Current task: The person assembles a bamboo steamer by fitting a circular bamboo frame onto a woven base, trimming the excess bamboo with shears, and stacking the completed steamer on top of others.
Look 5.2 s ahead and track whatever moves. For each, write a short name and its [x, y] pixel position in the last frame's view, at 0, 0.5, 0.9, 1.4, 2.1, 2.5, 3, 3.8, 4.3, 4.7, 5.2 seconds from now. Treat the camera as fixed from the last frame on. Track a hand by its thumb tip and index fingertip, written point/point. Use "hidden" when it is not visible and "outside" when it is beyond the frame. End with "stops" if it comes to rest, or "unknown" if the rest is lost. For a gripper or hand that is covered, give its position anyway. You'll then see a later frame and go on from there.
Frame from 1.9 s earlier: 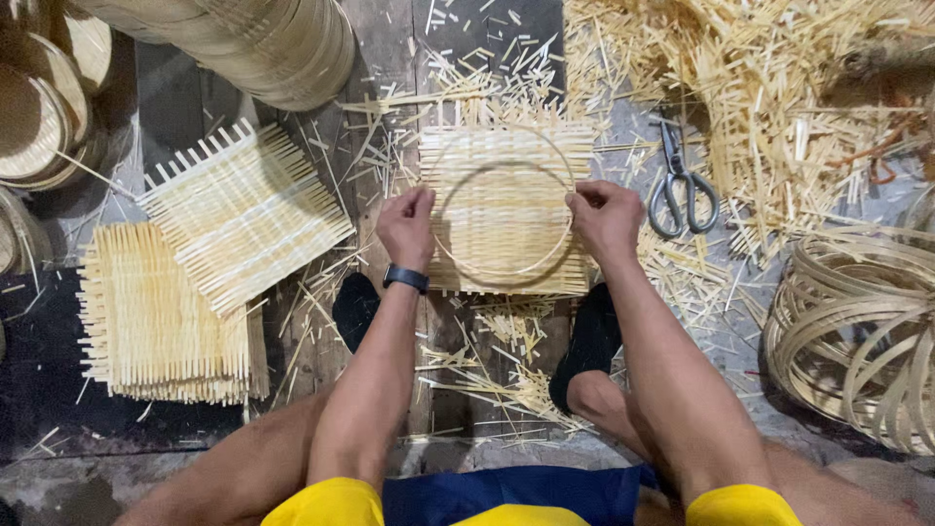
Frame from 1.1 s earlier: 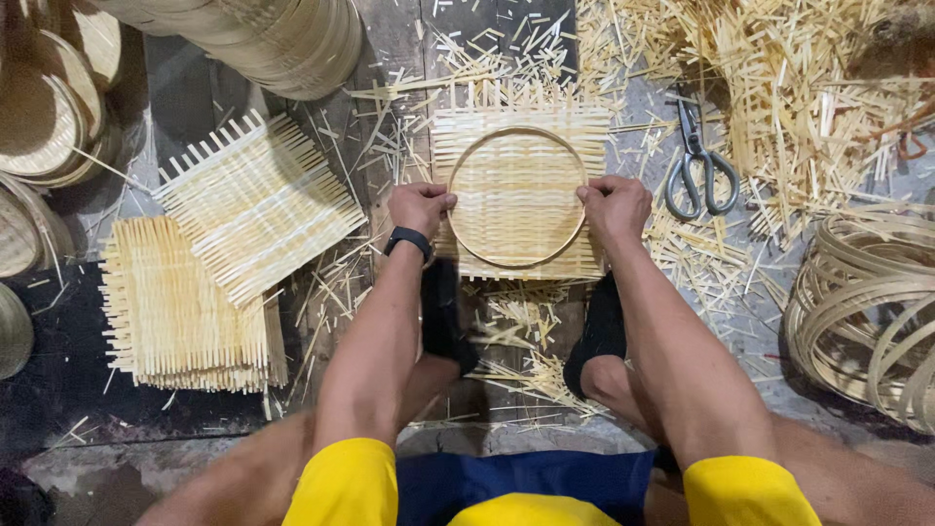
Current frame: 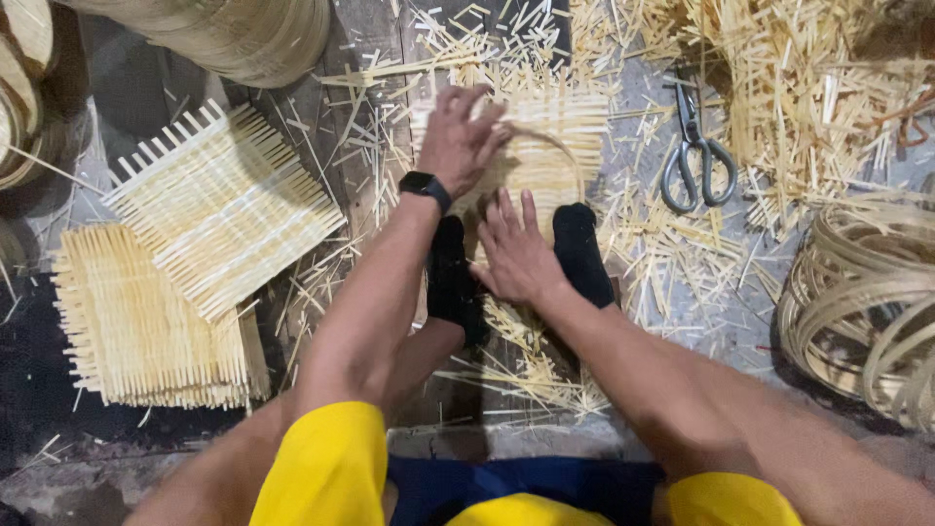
thin bamboo ring: [514, 197] [517, 186] [518, 206] [536, 157] [504, 193] [527, 198] [528, 197] [533, 206] [525, 208] stops
woven bamboo mat: [514, 190] [517, 187] [518, 206] [536, 157] [510, 189] [533, 198] [533, 197] [533, 206] [525, 208] stops
metal shears: [694, 146] [694, 146] [694, 146] [694, 146] [678, 165] [660, 225] [611, 184] [612, 180] [611, 180] [611, 186] [607, 187]
round wooden mold with handle: hidden hidden hidden hidden [506, 192] [527, 198] [530, 197] [534, 206] [527, 208] stops
left hand: [505, 134]/[503, 111] [515, 110]/[511, 113] [516, 117]/[496, 139] [530, 182]/[516, 154] [548, 200]/[499, 138] [560, 234]/[551, 161] [555, 214]/[493, 153] [540, 244]/[543, 152] [553, 209]/[518, 145] [539, 224]/[527, 153] [535, 240]/[539, 163]
right hand: [478, 267]/[487, 204] [507, 176]/[523, 132] [544, 127]/[544, 163] [761, 149]/[780, 181] [673, 214]/[690, 201] [656, 246]/[677, 250] [628, 194]/[650, 186] [626, 191]/[654, 182] [620, 203]/[658, 190] [636, 207]/[662, 194] [631, 198]/[647, 197]

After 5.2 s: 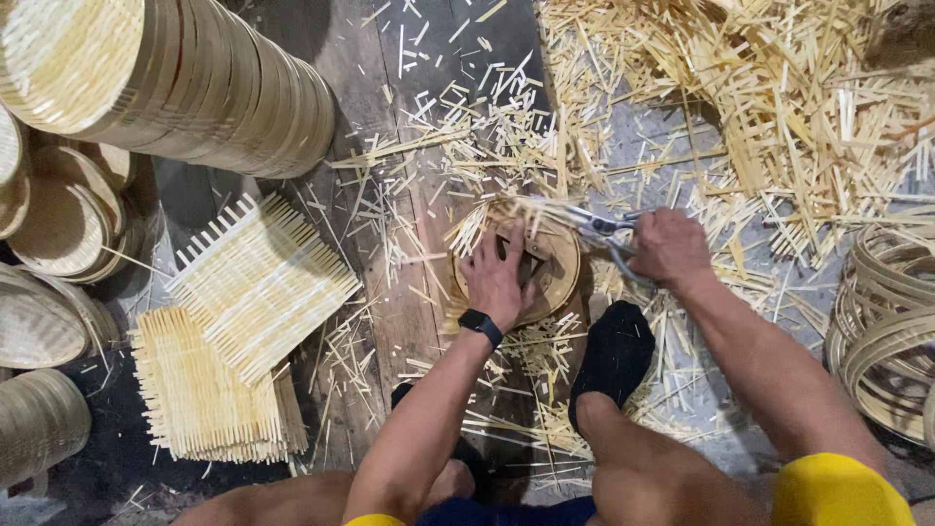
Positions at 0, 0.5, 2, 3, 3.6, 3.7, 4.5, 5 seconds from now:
thin bamboo ring: [517, 264] [521, 264] [512, 263] [514, 267] [535, 269] [535, 269] [533, 271] [531, 256]
woven bamboo mat: [517, 264] [521, 264] [512, 263] [514, 267] [535, 269] [535, 269] [533, 271] [531, 256]
metal shears: [602, 228] [595, 217] [594, 222] [584, 220] [708, 198] stops
left hand: [529, 289]/[518, 220] [518, 287]/[547, 232] [541, 293]/[511, 219] [509, 294]/[543, 253] [499, 224]/[481, 219] [497, 207]/[489, 209] [472, 262]/[472, 269] [471, 275]/[480, 274]
right hand: [625, 238]/[645, 234] [610, 230]/[638, 213] [622, 224]/[635, 218] [610, 235]/[637, 217] [688, 232]/[714, 222] [631, 246]/[648, 233] [586, 275]/[588, 279] [586, 280]/[581, 282]

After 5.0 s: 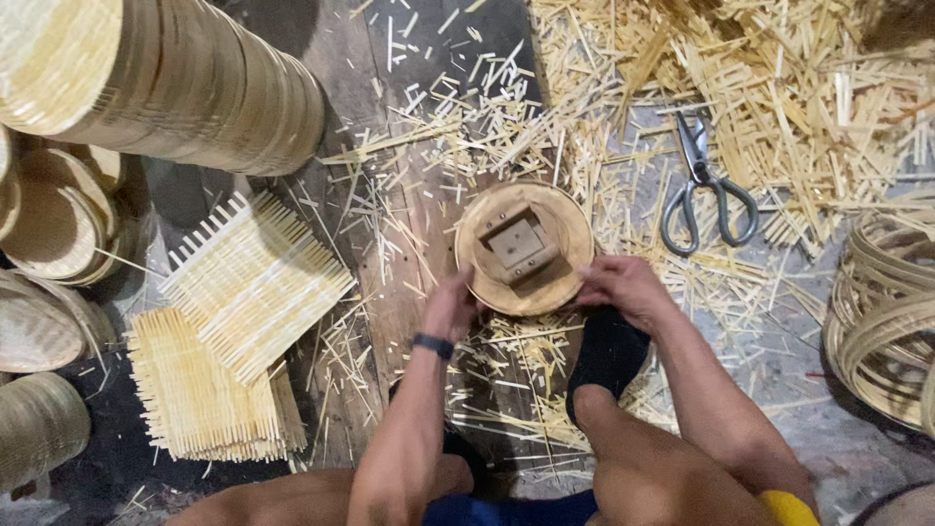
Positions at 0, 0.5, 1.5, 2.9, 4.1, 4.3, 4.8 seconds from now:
thin bamboo ring: [524, 248] [522, 237] [532, 240] [414, 251] [476, 273] stops
woven bamboo mat: [524, 248] [522, 237] [532, 240] [414, 251] [476, 273] stops
round wooden mold with handle: [523, 247] [520, 237] [536, 261] [563, 295] hidden hidden hidden
left hand: [466, 268]/[475, 268] [496, 290]/[495, 292] [504, 258]/[505, 233] [325, 254]/[359, 239] [401, 275]/[410, 273] [402, 274]/[407, 270] [385, 280]/[364, 269]
right hand: [580, 272]/[575, 274] [573, 265]/[585, 261] [518, 296]/[546, 258] [618, 285]/[611, 266] [535, 259]/[541, 248] [537, 258]/[542, 246] [585, 247]/[574, 250]

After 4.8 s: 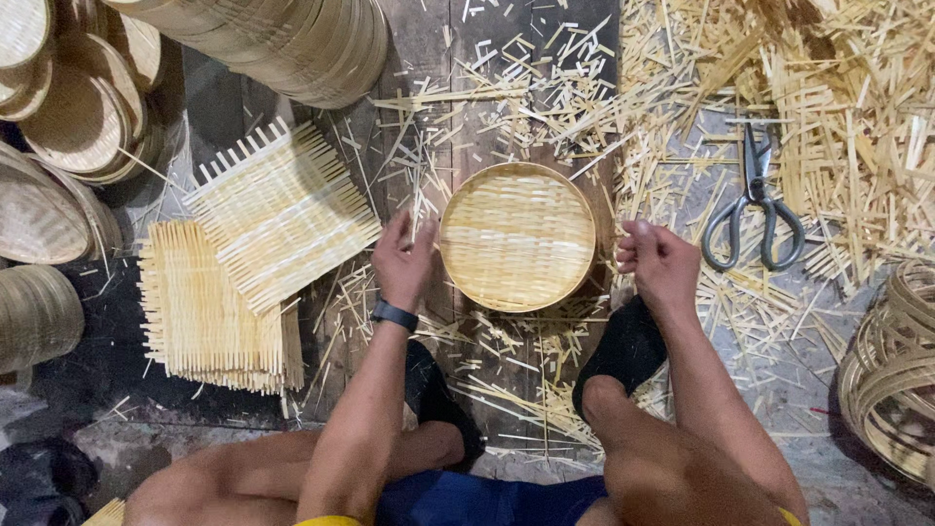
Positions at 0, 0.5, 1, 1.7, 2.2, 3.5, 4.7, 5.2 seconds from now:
thin bamboo ring: [517, 237] [528, 220] outside outside stops
woven bamboo mat: [517, 237] [528, 220] outside outside stops
woven bamboo mat: [282, 215] [282, 215] [282, 215] [282, 215] [271, 190] [532, 212] [548, 222] [548, 222]
thin bamboo ring: hidden hidden hidden hidden hidden hidden [769, 139] [617, 334]
left hand: [428, 225]/[406, 211] [472, 294]/[497, 268] outside outside [289, 219]/[292, 218] [470, 222]/[449, 210] [548, 127]/[583, 126] [536, 197]/[571, 219]
right hand: [639, 230]/[624, 231] [611, 291]/[614, 292] [608, 278]/[612, 280] [608, 277]/[613, 278] [608, 271]/[612, 273] [676, 210]/[709, 184] [765, 329]/[759, 311] [555, 255]/[578, 230]

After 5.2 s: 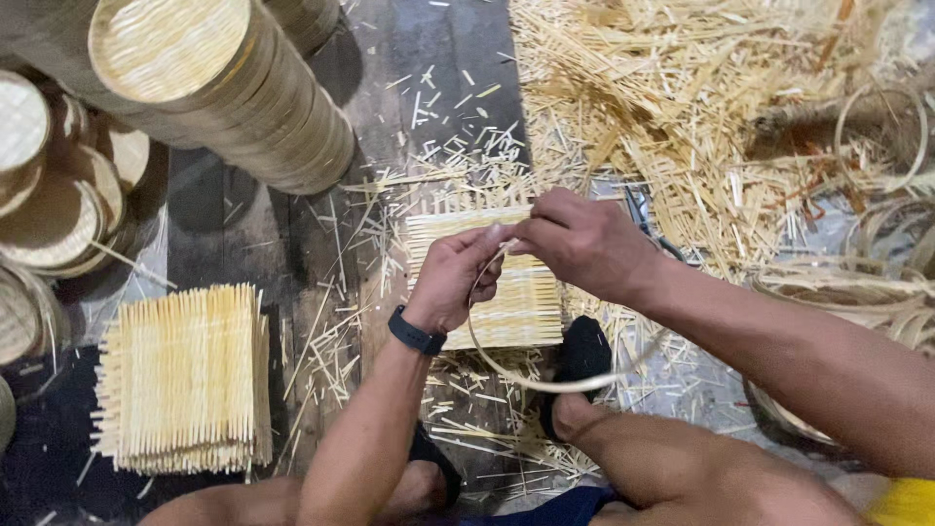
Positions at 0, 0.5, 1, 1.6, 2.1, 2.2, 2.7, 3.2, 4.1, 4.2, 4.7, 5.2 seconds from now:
woven bamboo mat: [485, 278] [485, 278] [485, 278] [485, 278] [485, 278] [485, 278] [485, 278] [485, 278] [495, 248] [494, 232] [491, 232] [474, 244]
thin bamboo ring: [562, 310] [530, 348] [459, 219] [479, 277] [480, 277] [481, 278] [483, 275] [483, 287] [493, 253] [493, 238] [486, 238] [473, 241]
left hand: [490, 220]/[515, 238] [456, 213]/[462, 271] [371, 225]/[399, 226] [402, 239]/[417, 251] [425, 282]/[420, 273] [427, 288]/[421, 280] [432, 285]/[423, 282] [434, 292]/[426, 290] [479, 209]/[482, 206] [475, 202]/[478, 199] [474, 194]/[474, 192] [471, 190]/[464, 207]
right hand: [511, 251]/[524, 232] [473, 265]/[472, 255] [470, 317]/[478, 294] [556, 210]/[550, 237] [539, 268]/[543, 258] [538, 266]/[542, 254] [539, 266]/[544, 258] [540, 275]/[549, 269] [462, 326]/[460, 285] [464, 320]/[461, 277] [461, 301]/[460, 255] [492, 193]/[503, 229]

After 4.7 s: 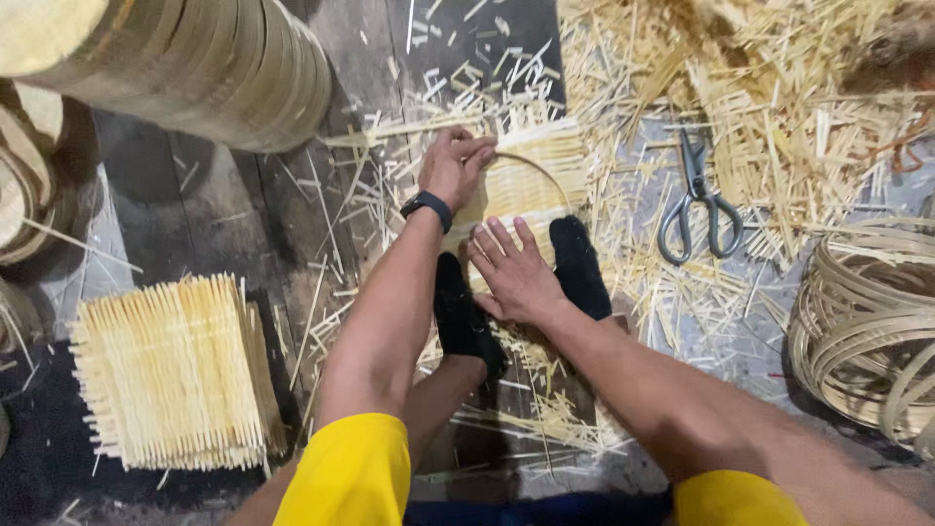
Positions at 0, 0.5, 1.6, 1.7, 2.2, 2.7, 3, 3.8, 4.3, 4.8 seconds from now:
metal shears: [697, 199] [697, 199] [688, 207] [685, 216] [678, 275] [651, 256] [599, 236] [602, 223] [621, 221] [609, 216]
round wooden mold with handle: hidden hidden [509, 292] [509, 292] [528, 276] [530, 264] [536, 260] [545, 268] stops
woven bamboo mat: [514, 207] [490, 220] [511, 288] [511, 288] [530, 273] [533, 261] [539, 256] [545, 268] stops
thin bamboo ring: [508, 219] [490, 219] [510, 292] [510, 292] [528, 276] [530, 264] [536, 260] [545, 268] stops
left hand: [490, 146]/[490, 139] [486, 136]/[475, 155] [580, 372]/[593, 365] [588, 351]/[603, 341] [567, 300]/[528, 231] [559, 314]/[562, 238] [569, 273]/[503, 220] [547, 306]/[546, 219] [554, 288]/[535, 213] [587, 265]/[523, 224]
right hand: [474, 293]/[472, 234] [515, 140]/[527, 187] [667, 262]/[706, 246] [666, 260]/[699, 243] [659, 292]/[673, 302] [640, 283]/[666, 268] [621, 257]/[650, 237] [624, 239]/[652, 231] [642, 232]/[655, 226] [632, 234]/[658, 218]

